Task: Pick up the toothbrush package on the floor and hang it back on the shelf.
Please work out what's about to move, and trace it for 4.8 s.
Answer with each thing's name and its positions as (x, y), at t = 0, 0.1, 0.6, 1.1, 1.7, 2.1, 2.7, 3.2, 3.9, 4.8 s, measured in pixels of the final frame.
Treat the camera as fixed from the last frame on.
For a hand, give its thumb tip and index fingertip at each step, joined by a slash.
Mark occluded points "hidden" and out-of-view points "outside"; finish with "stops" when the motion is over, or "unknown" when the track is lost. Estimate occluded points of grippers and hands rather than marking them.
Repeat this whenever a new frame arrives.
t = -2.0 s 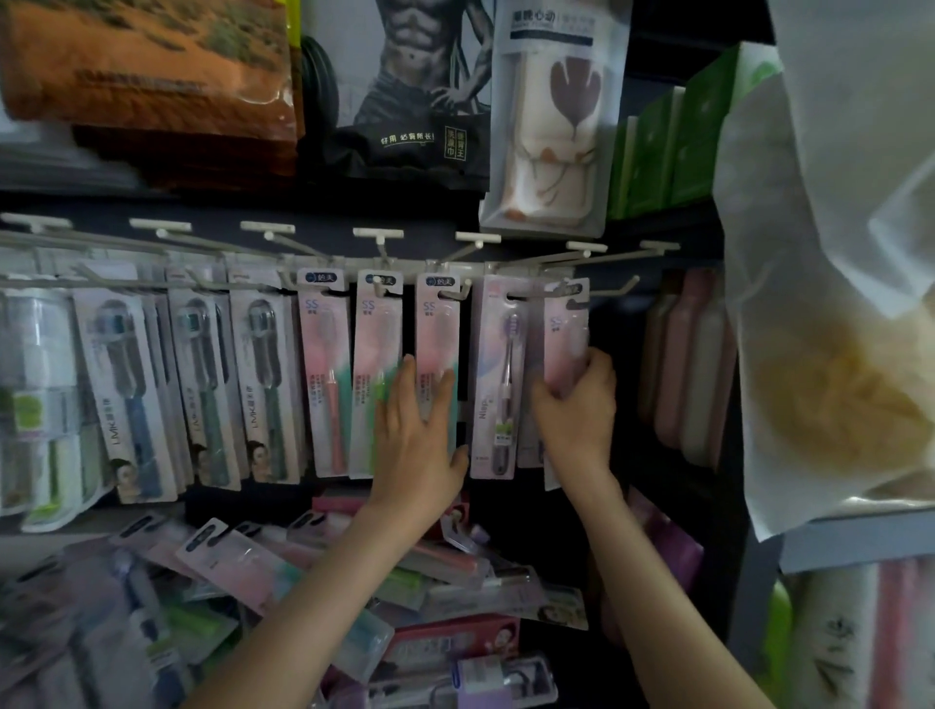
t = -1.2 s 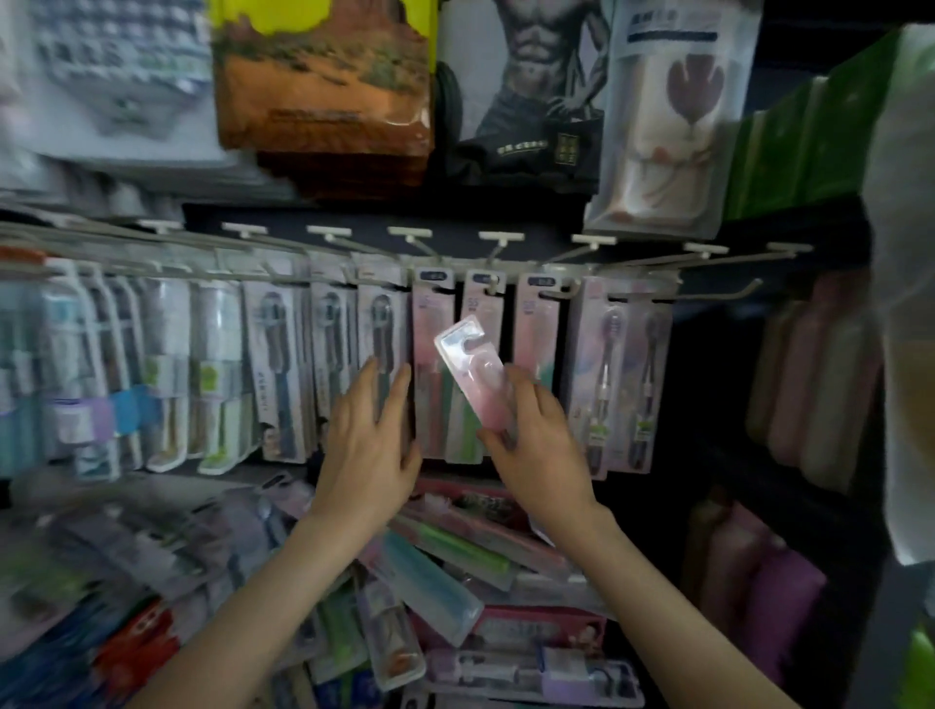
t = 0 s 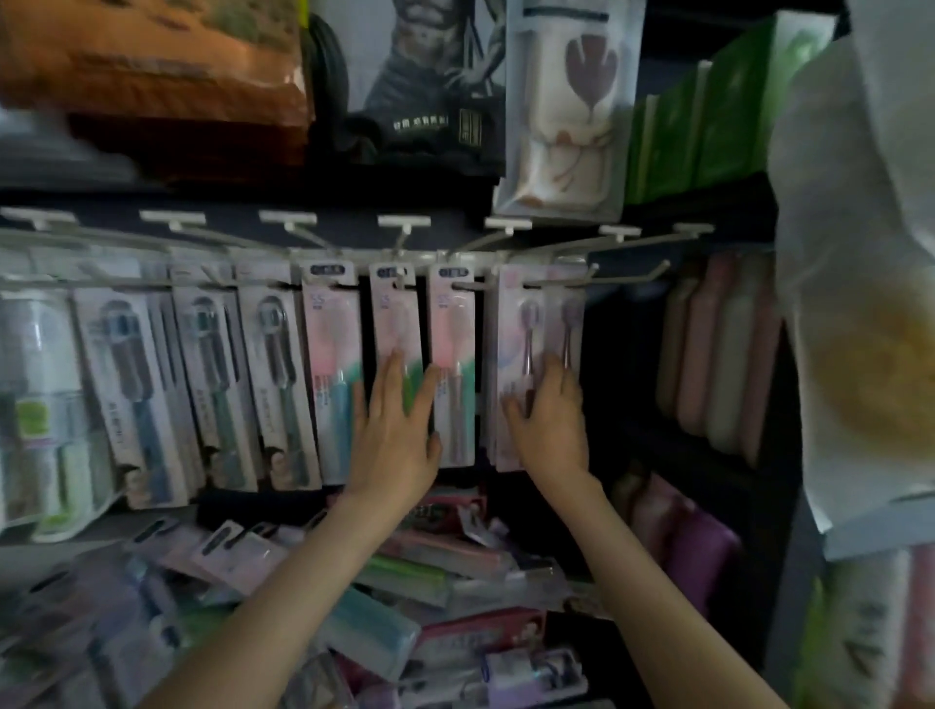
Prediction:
pink-teal pack with coral toothbrush: (443, 551) (443, 551) (443, 551) (402, 536) (348, 593) (343, 541) (420, 361) (395, 367) stops
pink-teal pack with green toothbrush: (394, 575) (394, 575) (394, 575) (394, 575) (394, 575) (394, 575) (394, 575) (394, 575) (320, 576) (114, 707)
pink-teal pack with blue toothbrush: (324, 607) (324, 607) (324, 607) (324, 607) (324, 607) (324, 607) (324, 607) (324, 607) (324, 607) (274, 602)
left hand: (426, 446)/(429, 370) (444, 456)/(440, 386) (373, 621)/(361, 548) (355, 627)/(334, 558) (316, 574)/(324, 554) (301, 529)/(293, 517) (338, 400)/(327, 313) (318, 536)/(315, 464) (302, 612)/(266, 568) (107, 639)/(111, 627)
right hand: (508, 395)/(544, 354) (508, 420)/(539, 369) (430, 572)/(421, 521) (435, 549)/(427, 510) (399, 619)/(384, 528) (377, 578)/(358, 487) (415, 390)/(445, 324) (388, 533)/(387, 468) (367, 599)/(366, 531) (295, 620)/(299, 545)

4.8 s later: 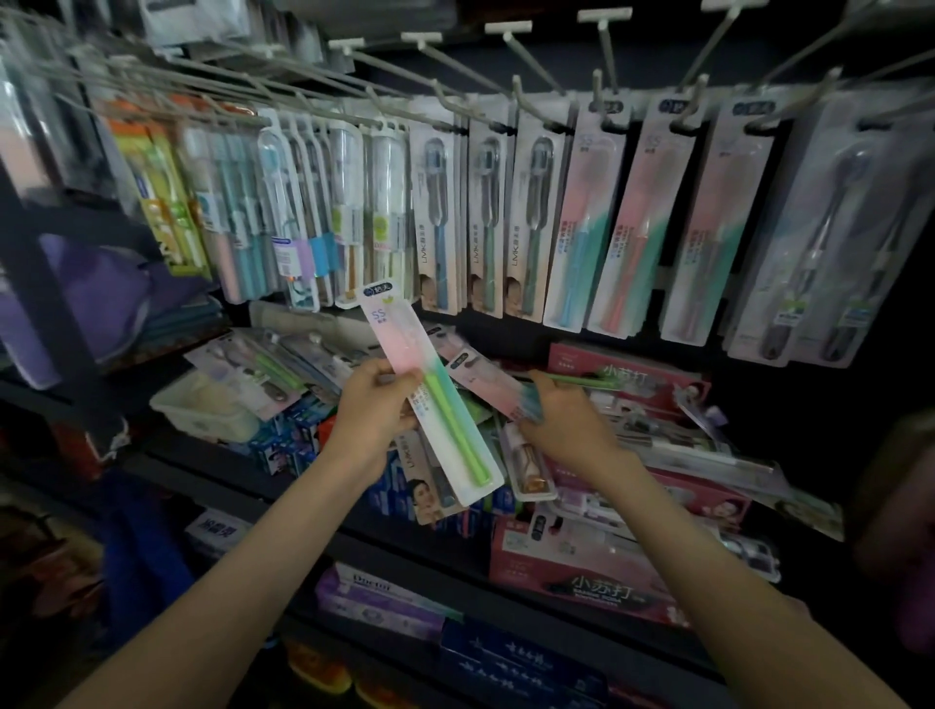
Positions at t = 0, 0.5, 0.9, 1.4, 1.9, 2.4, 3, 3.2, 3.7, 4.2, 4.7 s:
pink-teal pack with green toothbrush: (431, 392) (456, 383) (489, 338) (584, 310) (689, 299) (754, 240) (739, 225) stops
pink-teal pack with blue toothbrush: (508, 395) (516, 391) (652, 257) (742, 225) (709, 255) (709, 255) (709, 255) (709, 255) hidden hidden hidden
pale pack with silver toothbrush: hidden hidden hidden hidden (702, 437) (702, 437) (702, 437) (702, 437) (738, 436) (913, 380) outside
left hand: (416, 371)/(417, 367) (444, 362)/(443, 357) (479, 320)/(481, 315) (573, 288)/(572, 290) (668, 300)/(678, 299) (672, 273)/(663, 217) (627, 445)/(623, 402) (626, 447)/(624, 404) (630, 446)/(604, 395) (689, 329)/(658, 275) (724, 298)/(775, 192)
right hand: (519, 415)/(528, 367) (519, 406)/(524, 372) (636, 318)/(672, 248) (714, 244)/(791, 180) (660, 262)/(734, 197) (730, 203)/(800, 160) (671, 448)/(682, 397) (666, 457)/(677, 398) (708, 483)/(729, 432) (780, 455)/(817, 398) (846, 327)/outside

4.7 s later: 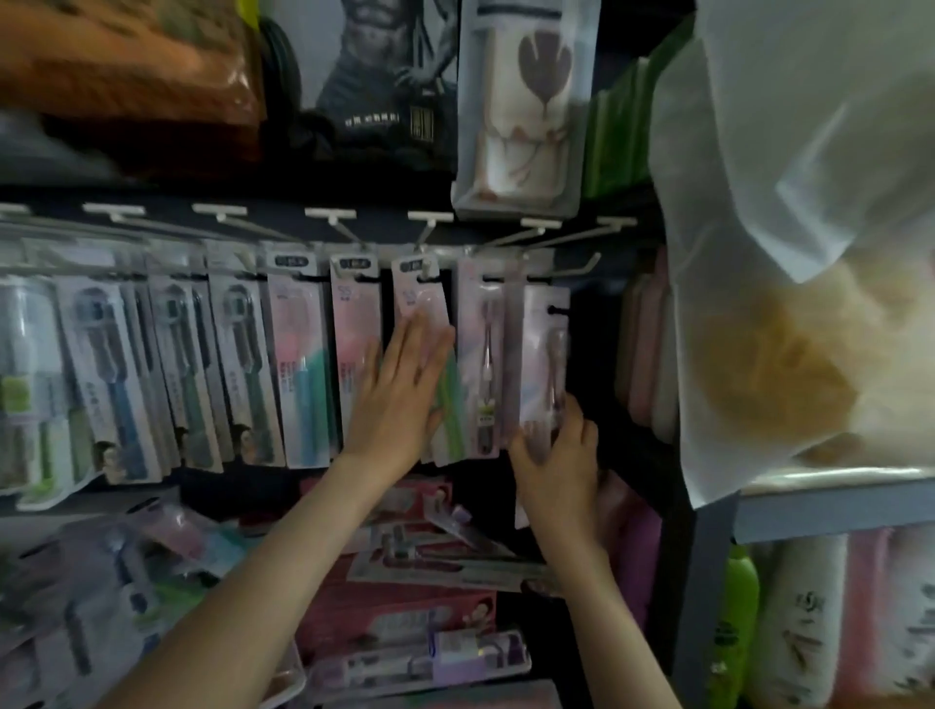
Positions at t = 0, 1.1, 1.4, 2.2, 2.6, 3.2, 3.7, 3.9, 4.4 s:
pale pack with silver toothbrush: (542, 402) (537, 353) (546, 362) (535, 358) stops
white pack with grey-green toothbrush: (453, 573) (453, 573) (453, 573) (453, 573) (446, 583) (449, 578) (394, 541) (353, 534) (310, 570)
left hand: (434, 413)/(442, 329) (421, 417)/(446, 331) (437, 417)/(458, 335) (384, 621)/(394, 557) (387, 584)/(352, 495) (383, 580)/(365, 523) (341, 537)/(303, 488) (355, 554)/(365, 545) (301, 573)/(314, 557)
right hand: (511, 426)/(559, 387) (520, 384)/(567, 335) (531, 381)/(581, 341) (476, 598)/(475, 532) (483, 623)/(475, 549) (507, 612)/(492, 554) (441, 594)/(439, 521) (370, 601)/(389, 527) (454, 528)/(471, 492)

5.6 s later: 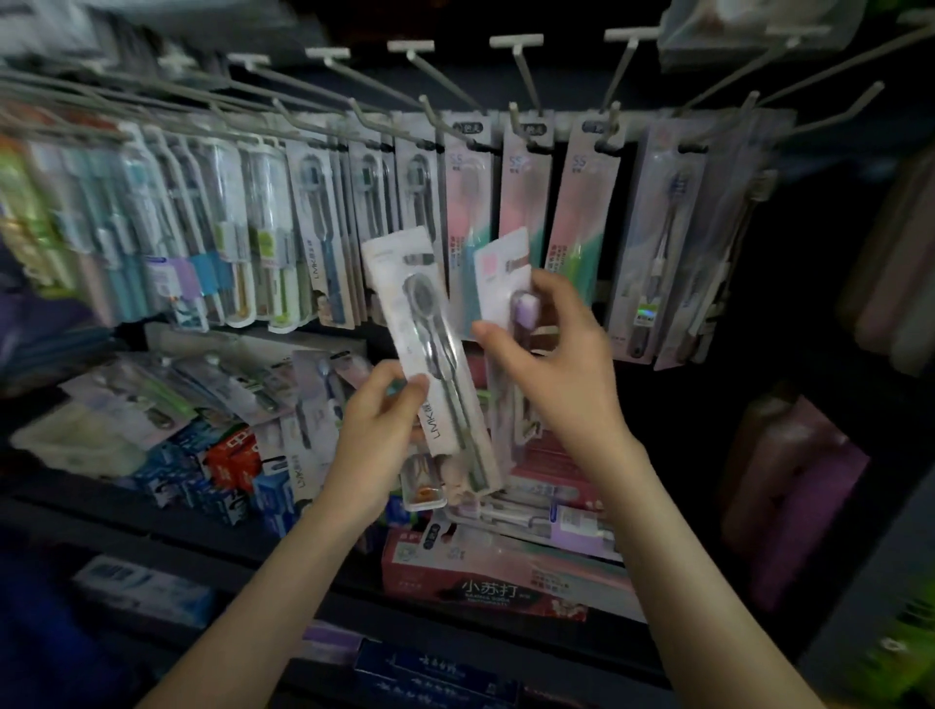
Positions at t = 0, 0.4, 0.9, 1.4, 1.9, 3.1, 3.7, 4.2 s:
white pack with grey-green toothbrush: (435, 363) (455, 384) (514, 330) (503, 300) (492, 314) (413, 236) (403, 232) (403, 232)
pale pack with purple-capped toothbrush: (511, 348) (503, 378) (602, 333) (684, 258) (659, 255) stops
left hand: (422, 371)/(437, 372) (481, 371)/(462, 345) (543, 338)/(531, 292) (532, 301)/(523, 268) (512, 327)/(511, 295) (366, 254)/(333, 176) (415, 433)/(424, 390) (480, 540)/(487, 494)
right hand: (476, 324)/(511, 279) (449, 315)/(493, 284) (577, 298)/(626, 243) (662, 212)/(732, 151) (544, 248)/(603, 195) (385, 209)/(436, 151) (471, 425)/(480, 378) (530, 540)/(536, 492)

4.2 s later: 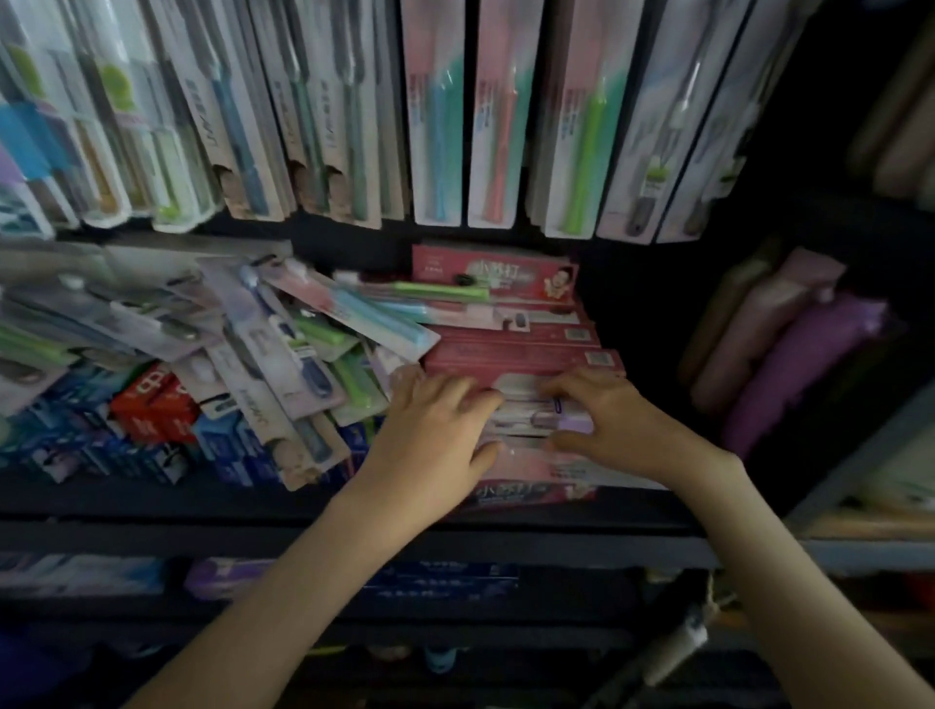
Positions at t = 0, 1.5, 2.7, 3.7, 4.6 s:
clear case with purple toothbrush: (538, 418) (581, 362) outside outside outside
pink-teal pack with coral toothbrush: (548, 466) (548, 466) (548, 466) (548, 466) (555, 437)
left hand: (493, 447)/(491, 398) (630, 421)/(609, 404) outside outside (524, 436)/(547, 381)
right hand: (540, 436)/(535, 388) (618, 458)/(640, 369) outside (51, 247)/(65, 163) (586, 465)/(571, 405)

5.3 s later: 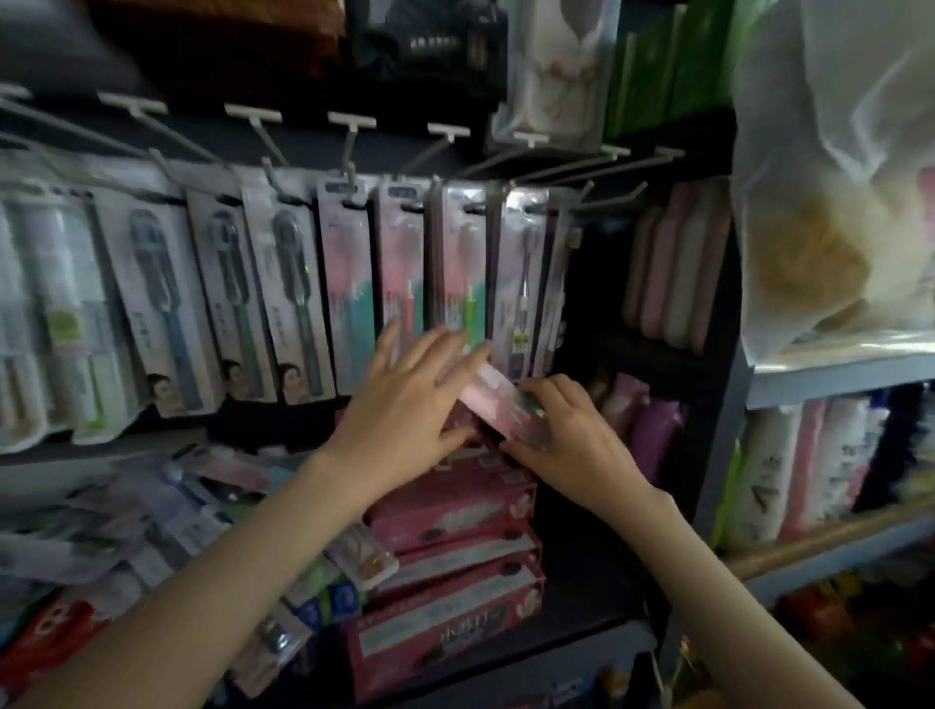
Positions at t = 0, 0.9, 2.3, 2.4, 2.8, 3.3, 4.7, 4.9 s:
pink-teal pack with coral toothbrush: (504, 406) (408, 289) (410, 280) stops
pink-teal pack with blue toothbrush: (256, 475) (256, 475) (321, 409) (352, 362) (373, 295) (345, 286) stops
clear case with orange toothbrush: (355, 553) (355, 553) (355, 553) (355, 553) (355, 553) (355, 553) (387, 519) (356, 495)
pale pack with dark blue toothbrush: (183, 519) (183, 519) (183, 519) (183, 519) (183, 519) hidden (197, 519) (204, 528)
left hand: (464, 429)/(477, 345) (331, 416)/(311, 355) (302, 406)/(301, 391) (323, 369)/(324, 343) (298, 341)/(262, 250) (263, 504)/(258, 446) (255, 547)/(231, 510) (249, 514)/(233, 491)
right hand: (506, 438)/(518, 384) (373, 331)/(425, 270) (317, 486)/(329, 370) (350, 431)/(361, 324) (352, 319)/(389, 241) (303, 520)/(320, 450) (400, 522)/(385, 501) (378, 509)/(359, 487)

